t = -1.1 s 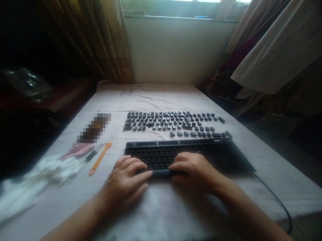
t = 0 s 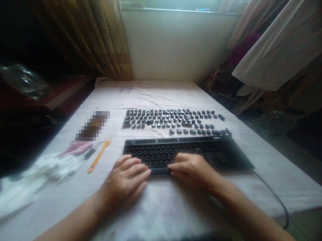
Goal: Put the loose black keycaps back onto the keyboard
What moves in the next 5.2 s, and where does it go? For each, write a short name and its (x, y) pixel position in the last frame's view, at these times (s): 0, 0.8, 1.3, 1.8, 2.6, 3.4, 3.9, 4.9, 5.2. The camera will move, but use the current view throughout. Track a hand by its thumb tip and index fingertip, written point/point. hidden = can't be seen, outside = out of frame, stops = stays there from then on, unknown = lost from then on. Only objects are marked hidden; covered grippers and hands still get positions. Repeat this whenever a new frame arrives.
black keyboard: (184, 154) (182, 155) (179, 154) (168, 153) (164, 151) stops
long black spacebar keycap: (159, 171) (165, 170) (161, 169) (146, 166) (152, 161) (152, 161) hidden hidden hidden
small black keycap: (172, 131) (172, 131) (172, 131) (172, 131) (172, 131) (171, 131) (175, 131) (163, 162) (163, 162)
left hand: (144, 180)/(152, 174) (135, 173)/(140, 151) (129, 170)/(136, 148) (119, 169)/(122, 146) (140, 153)/(145, 150) (146, 162)/(152, 158) (152, 169)/(160, 166) (155, 169)/(164, 167) (156, 170)/(164, 168)
right hand: (172, 170)/(169, 173) (221, 131)/(220, 125) (228, 135)/(230, 126) (212, 135)/(211, 125) (173, 132)/(170, 129) (172, 133)/(170, 132) (176, 134)/(174, 133) (166, 165)/(164, 164) (165, 167)/(163, 164)

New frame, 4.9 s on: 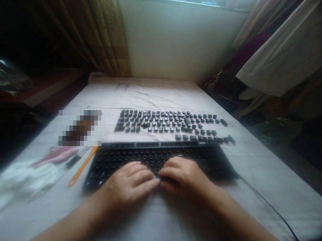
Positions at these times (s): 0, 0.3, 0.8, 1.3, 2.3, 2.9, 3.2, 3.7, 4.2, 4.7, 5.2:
right hand: (162, 178)/(159, 177) (161, 181)/(158, 177) (166, 183)/(158, 175) (168, 179)/(163, 176) (165, 179)/(161, 176) (164, 179)/(160, 177) (164, 179)/(160, 177) (166, 176)/(161, 174) (166, 177)/(161, 175) (166, 180)/(161, 177) (164, 181)/(159, 178)

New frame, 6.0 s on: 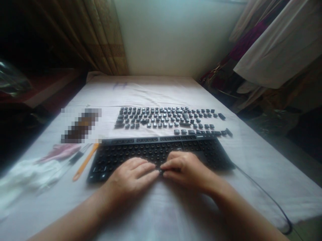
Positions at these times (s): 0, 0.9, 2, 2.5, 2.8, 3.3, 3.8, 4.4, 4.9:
small black keycap: (177, 133) (177, 133) (177, 133) (177, 133) (177, 133) (177, 131) (172, 163) (170, 169) (170, 170)
left hand: (151, 178)/(159, 173) (151, 178)/(159, 174) (151, 176)/(159, 173) (149, 176)/(157, 172) (150, 177)/(158, 172) (150, 176)/(157, 172) (151, 177)/(159, 171) (156, 179)/(167, 172) (156, 179)/(167, 173)
right hand: (164, 172)/(159, 171) (167, 169)/(164, 175) (180, 143)/(174, 144) (181, 130)/(175, 130) (178, 133)/(175, 131) (177, 133)/(175, 130) (174, 167)/(170, 162) (172, 172)/(170, 169) (172, 171)/(169, 170)

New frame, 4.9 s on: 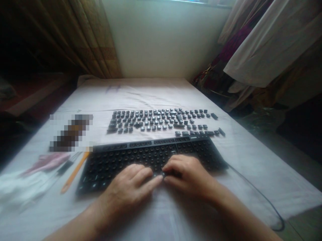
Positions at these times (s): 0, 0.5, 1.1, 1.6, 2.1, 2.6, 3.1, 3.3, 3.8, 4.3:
left hand: (150, 185)/(161, 178) (150, 185)/(161, 177) (150, 184)/(161, 178) (151, 185)/(160, 179) (150, 185)/(160, 179) (149, 184)/(160, 178) (159, 152)/(158, 155) (163, 136)/(161, 137) unknown
right hand: (166, 176)/(163, 175) (167, 175)/(162, 174) (166, 169)/(167, 175) (166, 170)/(167, 176) (167, 166)/(168, 172) (173, 161)/(175, 167) (208, 130)/(203, 136) (209, 130)/(203, 136) (215, 127)/(207, 133) (208, 129)/(200, 136)

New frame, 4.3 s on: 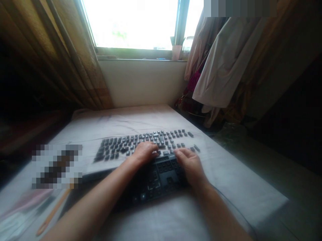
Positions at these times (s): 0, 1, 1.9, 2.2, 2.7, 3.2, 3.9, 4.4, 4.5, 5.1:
small black keycap: (158, 153) (149, 179) (148, 191) (149, 193) (149, 193) (149, 194) (147, 193) (146, 195) stops
left hand: (158, 154)/(158, 148) (146, 184)/(148, 181) (141, 207)/(146, 202) (142, 209)/(150, 200) (141, 207)/(150, 200) (142, 206)/(150, 200) (143, 206)/(149, 200) (143, 206)/(149, 200) (143, 206)/(149, 200) (139, 205)/(147, 200)
right hand: (173, 148)/(173, 154) (153, 184)/(148, 179) (155, 193)/(151, 190) (155, 194)/(152, 191) (155, 194)/(151, 192) (155, 195)/(151, 193) (154, 191)/(151, 194) (158, 187)/(150, 188) (160, 185)/(152, 185) (181, 165)/(180, 157)

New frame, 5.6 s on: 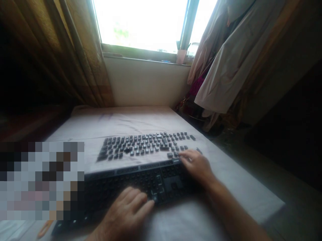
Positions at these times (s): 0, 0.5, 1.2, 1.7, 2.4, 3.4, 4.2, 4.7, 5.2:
small black keycap: (170, 155) (171, 155) (166, 182) (164, 196) (164, 197) (164, 197) (162, 200) stops
left hand: (146, 207)/(153, 203) (147, 209)/(152, 205) (148, 209)/(155, 203) (152, 210)/(161, 201) (154, 209)/(162, 202) (154, 209)/(160, 201) (152, 207)/(161, 202) (146, 206)/(154, 200) (146, 206)/(154, 201)
right hand: (182, 157)/(178, 156) (170, 155)/(170, 151) (168, 183)/(164, 179) (167, 199)/(163, 196) (166, 198)/(162, 196) (169, 197)/(165, 198) (190, 170)/(187, 162) (189, 166)/(184, 160) (178, 155)/(175, 152)

